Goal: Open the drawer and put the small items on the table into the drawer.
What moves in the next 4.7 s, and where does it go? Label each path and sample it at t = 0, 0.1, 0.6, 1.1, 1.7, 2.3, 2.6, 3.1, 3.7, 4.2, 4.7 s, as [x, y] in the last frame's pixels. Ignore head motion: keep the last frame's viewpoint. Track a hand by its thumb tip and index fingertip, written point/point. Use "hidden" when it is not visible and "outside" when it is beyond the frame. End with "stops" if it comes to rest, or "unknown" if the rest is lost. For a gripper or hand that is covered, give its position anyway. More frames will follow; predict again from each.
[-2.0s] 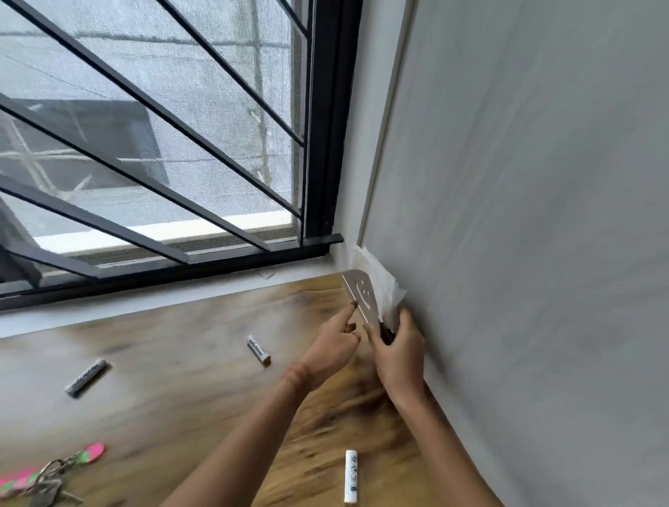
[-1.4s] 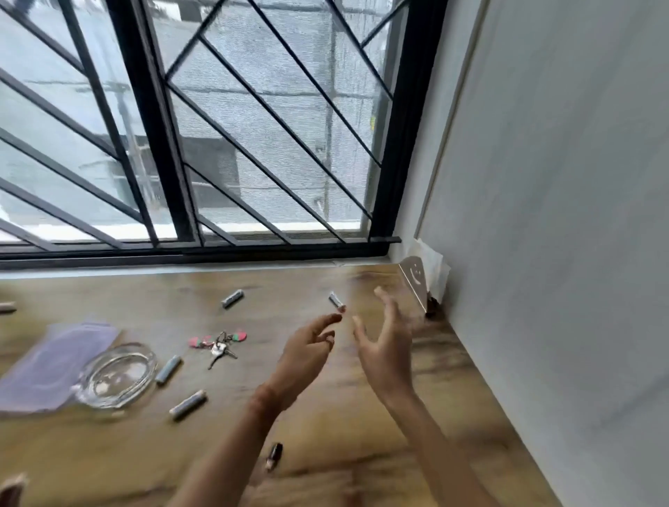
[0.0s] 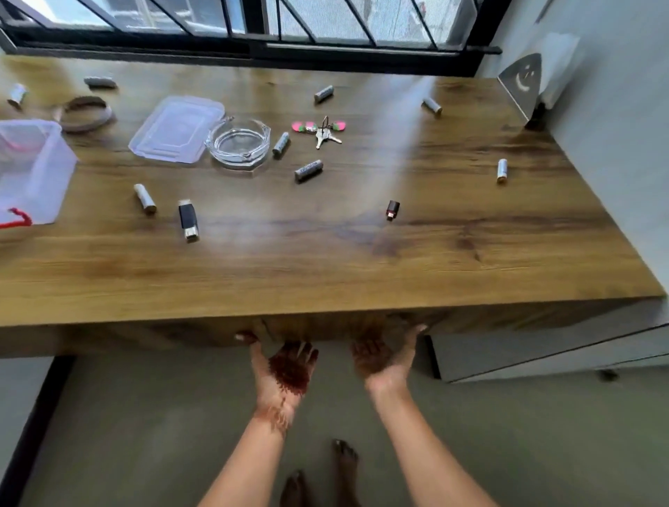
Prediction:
wooden drawer: [366, 325] [364, 327] [371, 341] [375, 327] [381, 329] [385, 364] [385, 373] [399, 381] stops
black and silver USB stick: [188, 221] [188, 221] [188, 221] [188, 221] [188, 221] [188, 221] [188, 221] [188, 221] [199, 214] [216, 267] [232, 389]
small black USB adapter: [392, 210] [392, 210] [392, 210] [392, 210] [392, 210] [392, 210] [392, 210] [392, 210] [386, 216] [361, 250] [271, 386]
left hand: [252, 333]/[296, 326] [252, 325]/[291, 313] [245, 357]/[291, 346] [274, 358]/[273, 339] [266, 399]/[263, 361] outside/[257, 456] [262, 506]/[255, 461] [205, 287]/[181, 250] [207, 227]/[198, 201] [217, 272]/[224, 241] [238, 381]/[237, 350]
right hand: [419, 316]/[375, 311] [419, 315]/[374, 310] [423, 344]/[373, 345] [372, 356]/[385, 329] [349, 390]/[380, 347] [359, 501]/[392, 445] outside/[389, 456] [370, 254]/[380, 231] [404, 237]/[391, 207] [360, 266]/[356, 242] [268, 388]/[265, 378]

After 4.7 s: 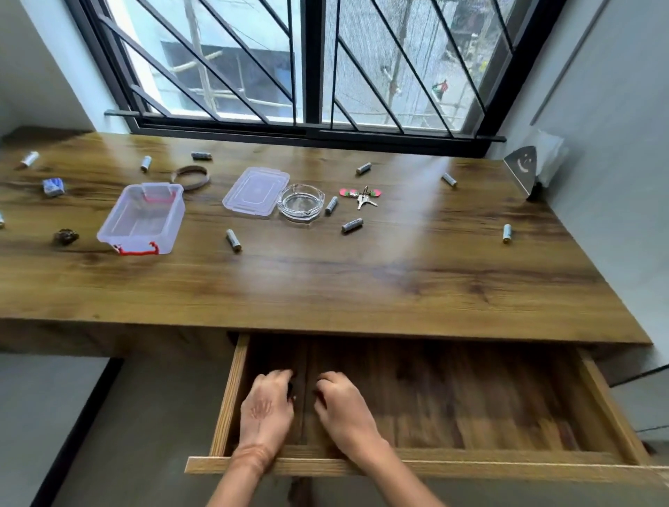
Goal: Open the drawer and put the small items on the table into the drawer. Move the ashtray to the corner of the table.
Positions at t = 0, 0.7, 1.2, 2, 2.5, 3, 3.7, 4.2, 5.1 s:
wooden drawer: [423, 418] [423, 418] [423, 418] [411, 374] [414, 351] [421, 345] hidden hidden hidden
black and silver USB stick: [290, 389] [290, 390] [286, 407] hidden hidden hidden hidden hidden hidden
small black USB adapter: [318, 391] [309, 401] [309, 401] hidden hidden hidden hidden hidden hidden
clear glass ashtray: [300, 202] [300, 202] [300, 202] [300, 202] [300, 202] [300, 202] [300, 202] [301, 201] [439, 166]
left hand: [293, 384]/[292, 361] [295, 386]/[290, 365] [332, 451]/[303, 420] [339, 376]/[306, 325] [301, 322]/[313, 297] [349, 307]/[314, 269] [303, 229]/[275, 189] [291, 215]/[286, 196] [425, 181]/[427, 150]
right hand: [316, 392]/[312, 385] [325, 394]/[320, 391] [369, 471]/[385, 413] [367, 380]/[395, 324] [398, 329]/[385, 302] [362, 310]/[386, 279] [302, 218]/[327, 177] [295, 211]/[313, 179] [425, 180]/[458, 153]

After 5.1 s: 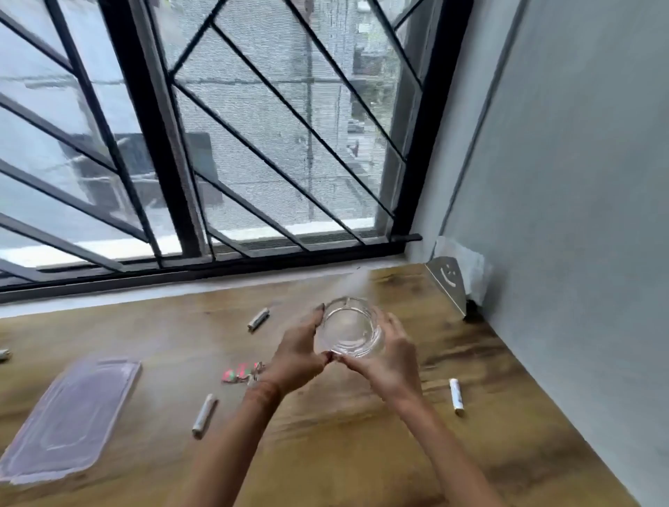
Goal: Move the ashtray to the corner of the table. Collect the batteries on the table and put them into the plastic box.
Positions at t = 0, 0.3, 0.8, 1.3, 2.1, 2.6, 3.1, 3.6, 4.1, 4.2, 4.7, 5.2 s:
clear glass ashtray: [348, 327] [412, 298] [416, 292] stops
left hand: [334, 353]/[329, 304] [391, 304]/[402, 277] [410, 287]/[411, 281] [415, 288]/[396, 267] [299, 426]/[273, 382] outside outside outside outside outside outside outside
right hand: [332, 360]/[369, 305] [398, 311]/[433, 283] [403, 299]/[437, 279] [405, 297]/[434, 279] [298, 401]/[314, 376] outside outside outside outside outside/[108, 501] [202, 485]/[167, 478] [238, 459]/[219, 457]

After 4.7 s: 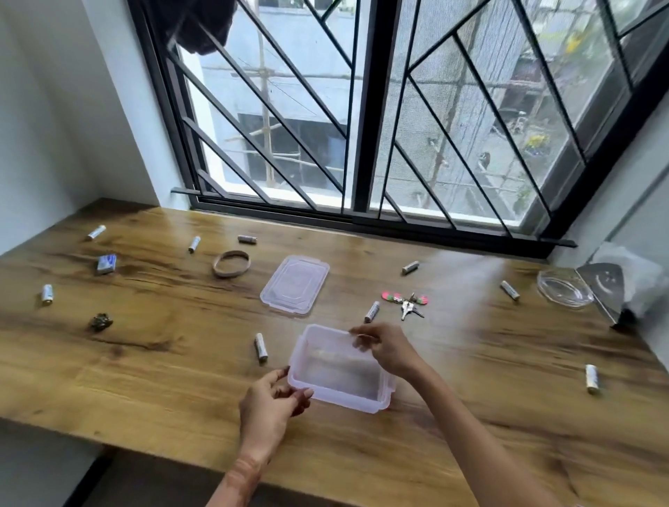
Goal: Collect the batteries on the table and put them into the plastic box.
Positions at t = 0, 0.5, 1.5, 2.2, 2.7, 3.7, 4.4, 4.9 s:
white AA battery: [260, 347] [260, 347] [258, 341] [316, 351] [310, 357] stops
white AA battery: [393, 343] [391, 344] [384, 302] [329, 364] stops
white AA battery: [372, 312] [372, 312] [374, 305] [322, 362] [317, 359] stops
white AA battery: [592, 378] [592, 378] [592, 378] [592, 378] [592, 378] [573, 364] [502, 323] [452, 294]
white AA battery: [510, 291] [510, 291] [510, 291] [510, 291] [510, 291] [510, 291] [506, 283] [460, 290]
white AA battery: [410, 268] [410, 268] [410, 268] [410, 268] [410, 268] [410, 268] [417, 267] [429, 272]
left hand: [309, 395]/[287, 368] [294, 345]/[290, 330] [271, 333]/[252, 344] [315, 339]/[318, 338] [308, 312]/[311, 310] [428, 281]/[425, 284] [418, 265]/[407, 264] [428, 270]/[430, 274]
right hand: [379, 345]/[355, 334] [395, 346]/[381, 341] [375, 304]/[373, 289] [322, 372]/[323, 368] [343, 349]/[345, 341] [578, 368]/[583, 357] [511, 282]/[507, 276] [450, 290]/[448, 285]

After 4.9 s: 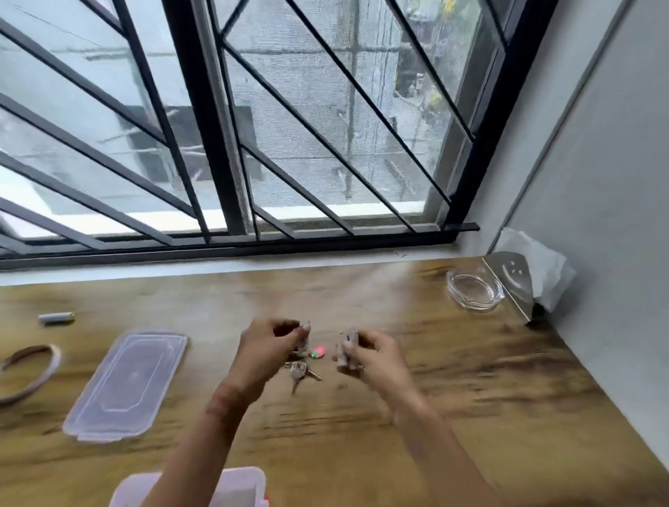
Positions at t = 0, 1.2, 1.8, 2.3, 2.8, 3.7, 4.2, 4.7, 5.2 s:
white AA battery: [342, 356] outside outside stops
white AA battery: [352, 347] outside stops
white AA battery: [304, 337] outside outside stops
white AA battery: [56, 318] [56, 318] [56, 318] [56, 318] [49, 317] [3, 355] [134, 467] outside outside
white AA battery: outside outside outside outside outside outside [132, 460] outside outside
left hand: [308, 326]/[310, 333] outside/[172, 496] [74, 468]/[90, 453] outside outside outside [107, 474]/[124, 453] [119, 499]/[121, 484] [118, 496]/[118, 479]
right hand: [341, 346]/[336, 343] outside [95, 469]/[84, 461] outside/[6, 349] [45, 327]/[46, 316] [10, 348]/outside [116, 472]/[107, 474] outside outside

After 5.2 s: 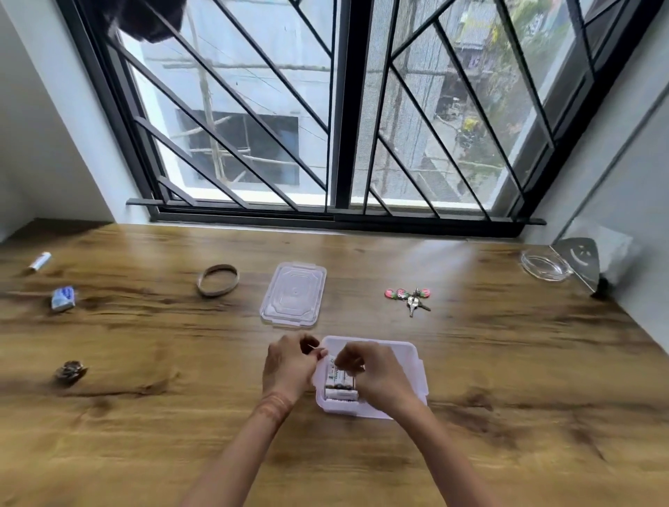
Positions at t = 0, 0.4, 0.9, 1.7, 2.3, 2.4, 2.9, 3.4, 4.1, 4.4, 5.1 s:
white AA battery: outside outside outside outside outside outside [66, 307] [214, 310] [375, 396] [370, 396] [375, 401]
white AA battery: [39, 262] [39, 262] [39, 262] [39, 262] [33, 268] [29, 272] [66, 288] [221, 307] [382, 393] stops
left hand: [325, 344]/[317, 338] [268, 347]/[260, 347] [68, 325]/[64, 328] outside outside outside [76, 308]/[73, 293] [219, 321]/[219, 302] [326, 354]/[324, 339] [325, 357]/[325, 343] [327, 353]/[320, 352]
right hand: [361, 373]/[334, 369] [322, 343]/[299, 338] [114, 307]/[101, 306] outside/[1, 291] [37, 270]/[35, 275] [38, 274]/[32, 278] [60, 295]/[51, 290] [211, 319]/[205, 314] [385, 392]/[375, 389] [382, 391]/[368, 388] [303, 309]/[307, 301]

